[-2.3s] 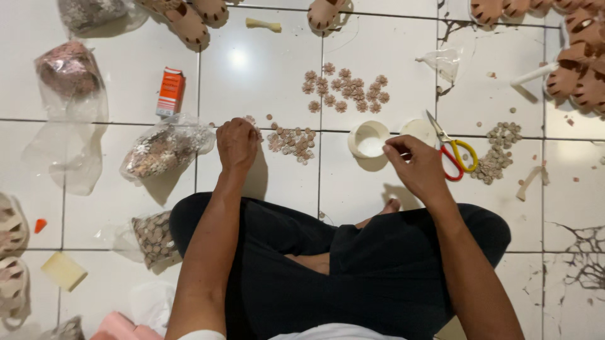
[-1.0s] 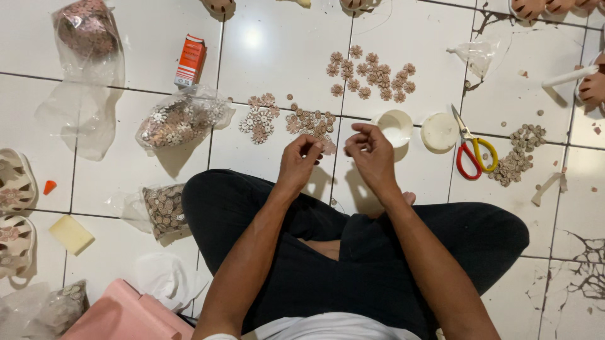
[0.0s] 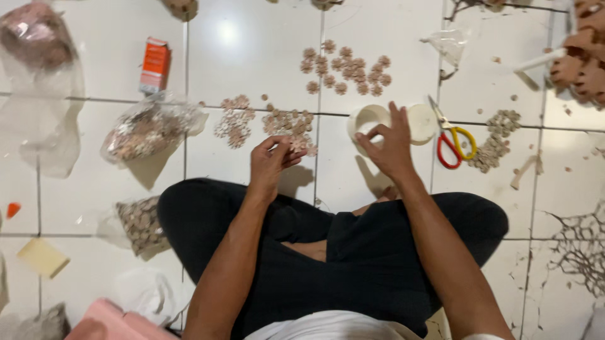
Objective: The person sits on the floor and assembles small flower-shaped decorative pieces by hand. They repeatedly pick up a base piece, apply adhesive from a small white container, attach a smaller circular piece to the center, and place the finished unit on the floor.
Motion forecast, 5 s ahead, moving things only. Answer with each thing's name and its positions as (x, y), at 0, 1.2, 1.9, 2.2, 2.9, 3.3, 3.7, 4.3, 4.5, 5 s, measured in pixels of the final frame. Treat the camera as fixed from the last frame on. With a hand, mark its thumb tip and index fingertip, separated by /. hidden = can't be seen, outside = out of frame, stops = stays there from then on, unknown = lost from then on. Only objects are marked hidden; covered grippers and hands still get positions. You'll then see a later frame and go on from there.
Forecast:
left hand: (287, 138)/(292, 142) (303, 146)/(310, 148) (298, 143)/(305, 145) (299, 142)/(306, 144) (303, 144)/(311, 147) (292, 141)/(299, 143) (279, 136)/(287, 139) stops
right hand: (355, 137)/(366, 138) (310, 161)/(309, 147) (355, 133)/(371, 134) (343, 148)/(346, 145) (321, 164)/(308, 147) (339, 146)/(339, 130) (315, 136)/(319, 113) (312, 124)/(311, 111) (320, 123)/(321, 111) (311, 132)/(309, 111)

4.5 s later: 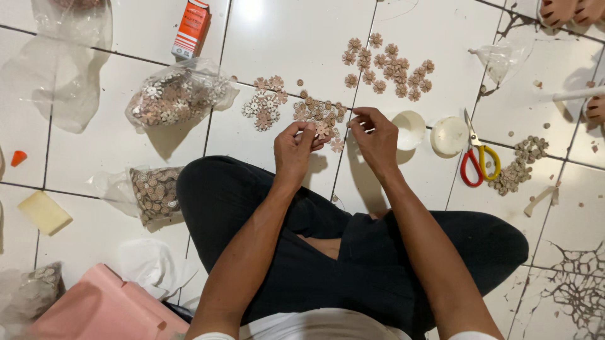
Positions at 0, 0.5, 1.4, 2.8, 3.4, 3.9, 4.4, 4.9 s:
pink flower-shaped piece: (321, 129) (319, 131) (329, 135) (327, 135) (332, 139) stops
small round tan disc: hidden hidden (343, 129) (327, 135) (332, 139) stops
left hand: (312, 125)/(319, 129) (311, 125)/(318, 130) (321, 129)/(328, 131) (316, 129)/(327, 131) (326, 135)/(328, 132) (326, 138)/(328, 134) (328, 144)/(329, 136) (326, 143)/(325, 130)
right hand: (351, 120)/(353, 107) (339, 127)/(342, 105) (342, 132)/(354, 115) (344, 152)/(338, 130) (349, 143)/(360, 118) (346, 142)/(360, 116) (345, 139)/(357, 117) (341, 138)/(353, 116)

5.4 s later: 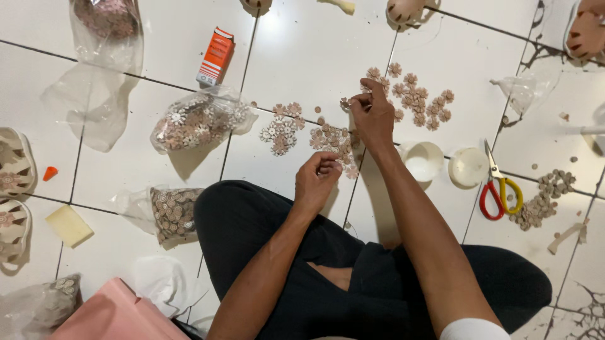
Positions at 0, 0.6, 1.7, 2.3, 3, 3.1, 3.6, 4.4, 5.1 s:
left hand: (339, 167)/(337, 158) (307, 149)/(309, 156) (329, 155)/(330, 152) (328, 158)/(334, 151) (332, 156)/(340, 151) (334, 157)/(341, 152) (339, 161)/(349, 157) (334, 160)/(343, 156) (326, 155)/(334, 150)
right hand: (354, 95)/(362, 72) (320, 122)/(324, 97) (357, 162)/(363, 134) (399, 165)/(416, 152) (386, 176)/(390, 168) (365, 181)/(364, 167) (351, 183)/(347, 165) (371, 171)/(376, 159) (359, 155)/(366, 137)

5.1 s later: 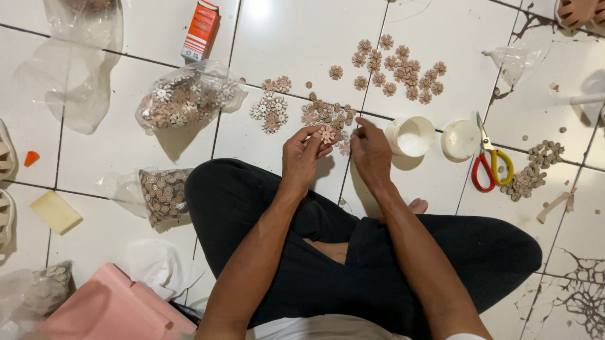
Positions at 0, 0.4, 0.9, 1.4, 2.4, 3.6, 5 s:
small round tan disc: hidden (337, 138) (352, 132) (342, 140) (335, 138) (333, 140) (337, 137)
left hand: (319, 133)/(327, 128) (326, 137)/(334, 131) (324, 136)/(333, 130) (327, 139)/(336, 132) (330, 138)/(342, 133) (321, 134)/(337, 134) (325, 133)/(333, 130)
right hand: (352, 133)/(358, 113) (341, 140)/(354, 123) (354, 136)/(369, 117) (344, 141)/(358, 124) (340, 147)/(354, 124) (341, 147)/(354, 127) (344, 132)/(356, 110)

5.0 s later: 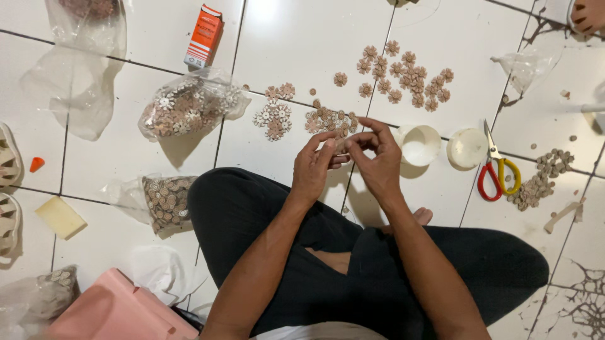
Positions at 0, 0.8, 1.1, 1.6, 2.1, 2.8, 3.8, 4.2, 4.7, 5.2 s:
pink flower-shaped piece: (341, 145) (340, 96) (340, 78) stops
pink flower-shaped piece: hidden hidden hidden (317, 122) (337, 142) (341, 145) (343, 152) (333, 148) (349, 151) (338, 147)
small round tan disc: (341, 145) (340, 96) (340, 78) stops
left hand: (329, 141)/(337, 136) (334, 148)/(335, 160) (308, 141)/(311, 147) (313, 135)/(313, 131) (328, 139)/(334, 138) (333, 141)/(339, 140) (340, 146)/(342, 155) (333, 142)/(339, 148) (350, 157)/(346, 155) (338, 148)/(338, 142)
right hand: (349, 139)/(361, 117) (335, 69)/(338, 44) (285, 94)/(282, 68) (319, 136)/(326, 101) (347, 142)/(353, 118) (350, 141)/(360, 119) (351, 162)/(355, 139) (358, 159)/(363, 138) (357, 151)/(366, 133) (383, 140)/(387, 124)

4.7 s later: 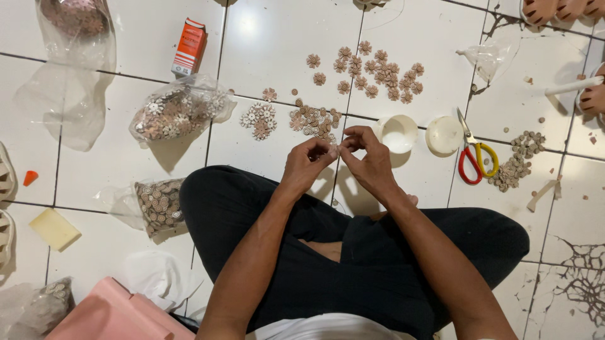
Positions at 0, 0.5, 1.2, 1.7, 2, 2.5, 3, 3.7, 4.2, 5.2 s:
pink flower-shaped piece: (334, 148) (324, 146) (320, 145) (325, 146) (326, 147) (326, 147) (328, 149) (309, 138) (317, 139) (319, 141)
small round tan disc: hidden hidden hidden hidden hidden hidden hidden hidden (335, 130) (320, 141)
left hand: (335, 154)/(332, 152) (323, 146)/(323, 141) (314, 140)/(319, 140) (316, 138)/(323, 140) (319, 142)/(327, 143) (321, 143)/(328, 145) (318, 142)/(325, 144) (300, 133)/(306, 137) (307, 134)/(315, 136) (314, 137)/(322, 137)
right hand: (341, 147)/(348, 129) (365, 136)/(367, 121) (376, 144)/(384, 141) (346, 159)/(345, 146) (330, 160)/(328, 147) (330, 160)/(327, 146) (352, 153)/(360, 140) (333, 114)/(335, 95) (338, 129)/(346, 112) (325, 147)/(328, 127)

